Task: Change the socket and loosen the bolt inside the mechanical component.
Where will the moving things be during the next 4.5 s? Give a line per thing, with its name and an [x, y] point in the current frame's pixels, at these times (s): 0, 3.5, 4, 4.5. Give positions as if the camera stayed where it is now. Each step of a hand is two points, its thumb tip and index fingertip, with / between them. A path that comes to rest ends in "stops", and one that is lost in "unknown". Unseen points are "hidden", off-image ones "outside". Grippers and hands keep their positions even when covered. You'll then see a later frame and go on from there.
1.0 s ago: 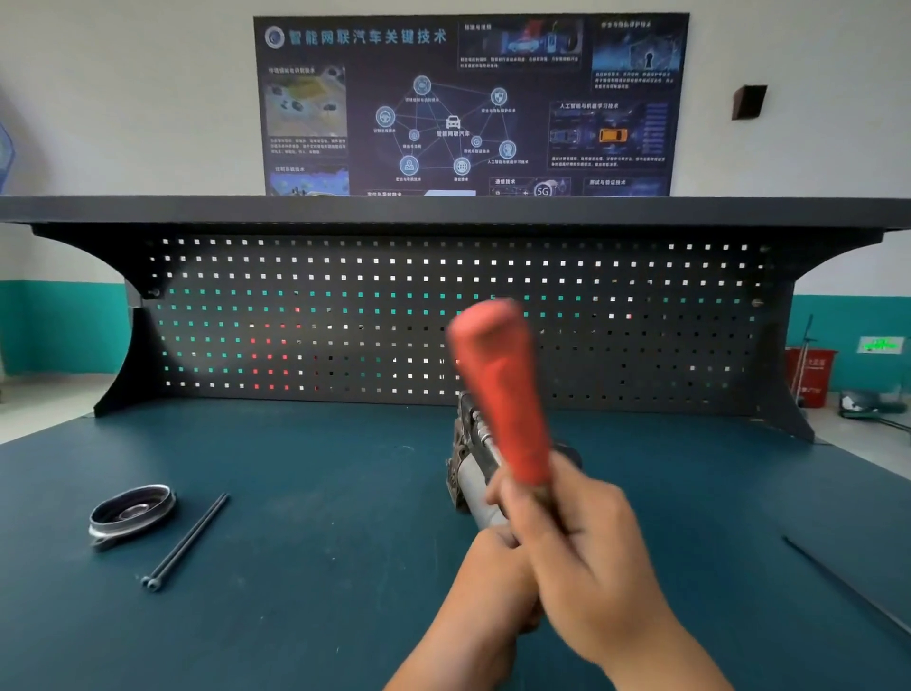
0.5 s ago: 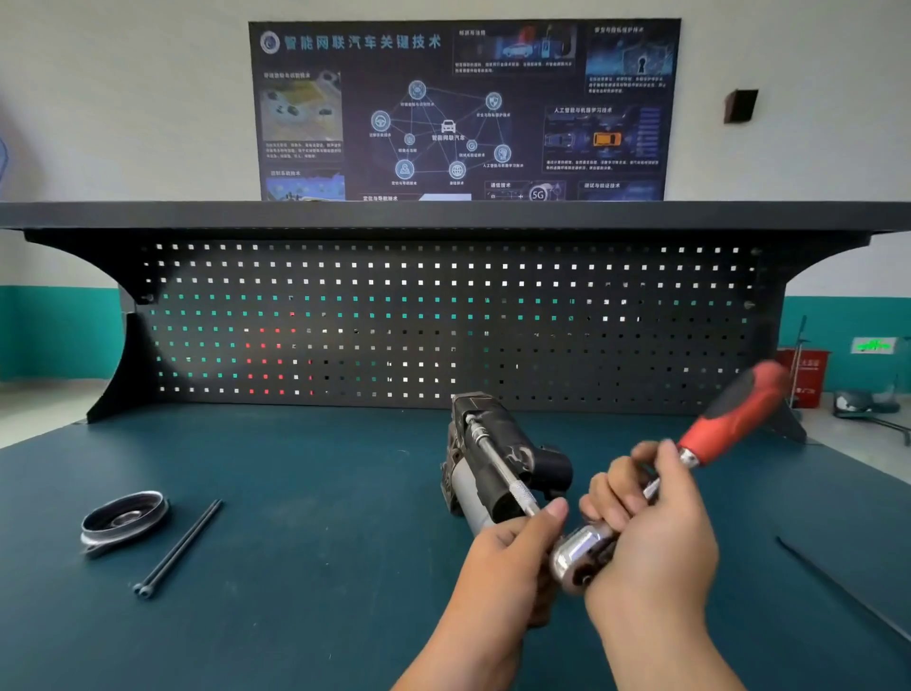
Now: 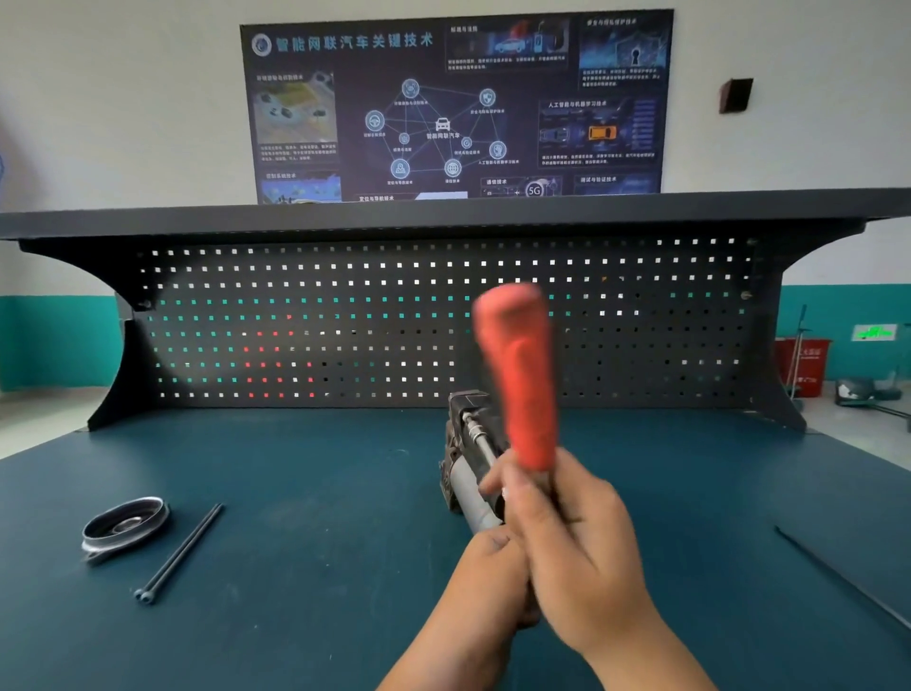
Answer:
red-handled ratchet wrench with socket extension: [535, 462] [546, 459] [641, 420] [665, 428]
left hand: [552, 527]/[570, 544] [554, 529]/[552, 556] [595, 528]/[540, 576] [595, 541]/[554, 583]
right hand: [498, 471]/[475, 489] [501, 467]/[478, 476] [592, 411]/[584, 451] [618, 419]/[587, 452]

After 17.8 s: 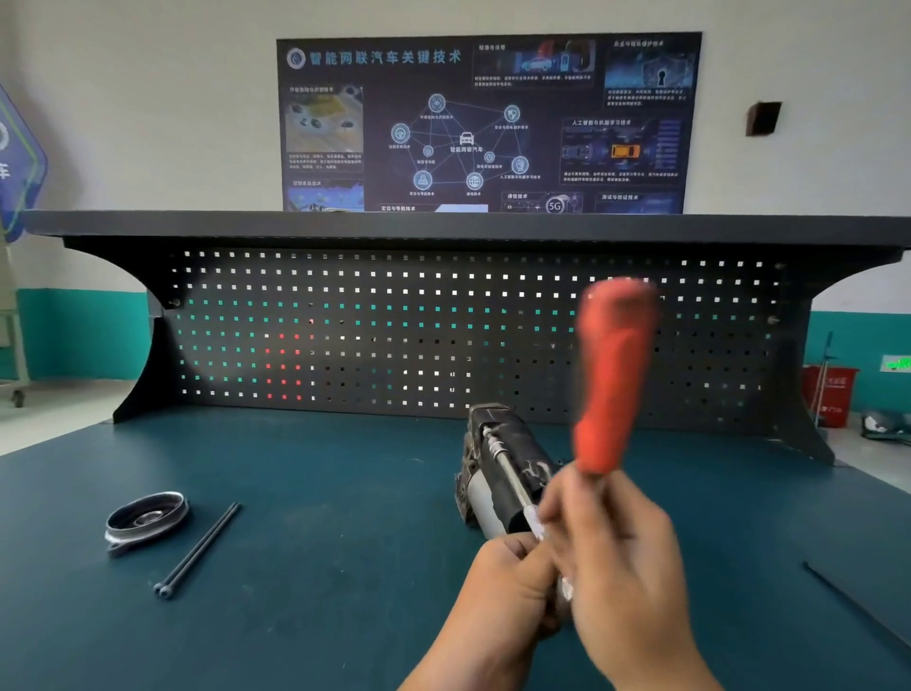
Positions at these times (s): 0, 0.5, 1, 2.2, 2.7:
red-handled ratchet wrench with socket extension: hidden hidden hidden [634, 447] [713, 445]

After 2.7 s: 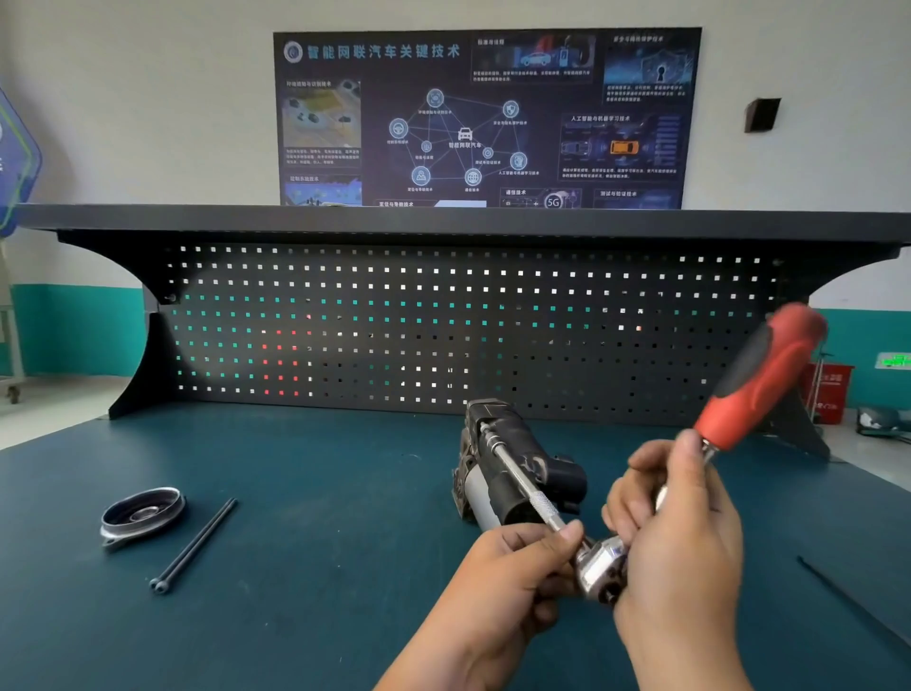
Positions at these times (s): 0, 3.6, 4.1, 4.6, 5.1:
red-handled ratchet wrench with socket extension: [710, 439] [730, 488] [622, 446] [725, 481] [569, 465]
left hand: [594, 534]/[580, 582] [539, 500]/[578, 528] [550, 515]/[548, 544] [546, 494]/[577, 524] [575, 548]/[569, 570]
right hand: [694, 429]/[646, 474] [711, 465]/[673, 493] [590, 452]/[557, 478] [707, 457]/[669, 489] [547, 468]/[521, 491]

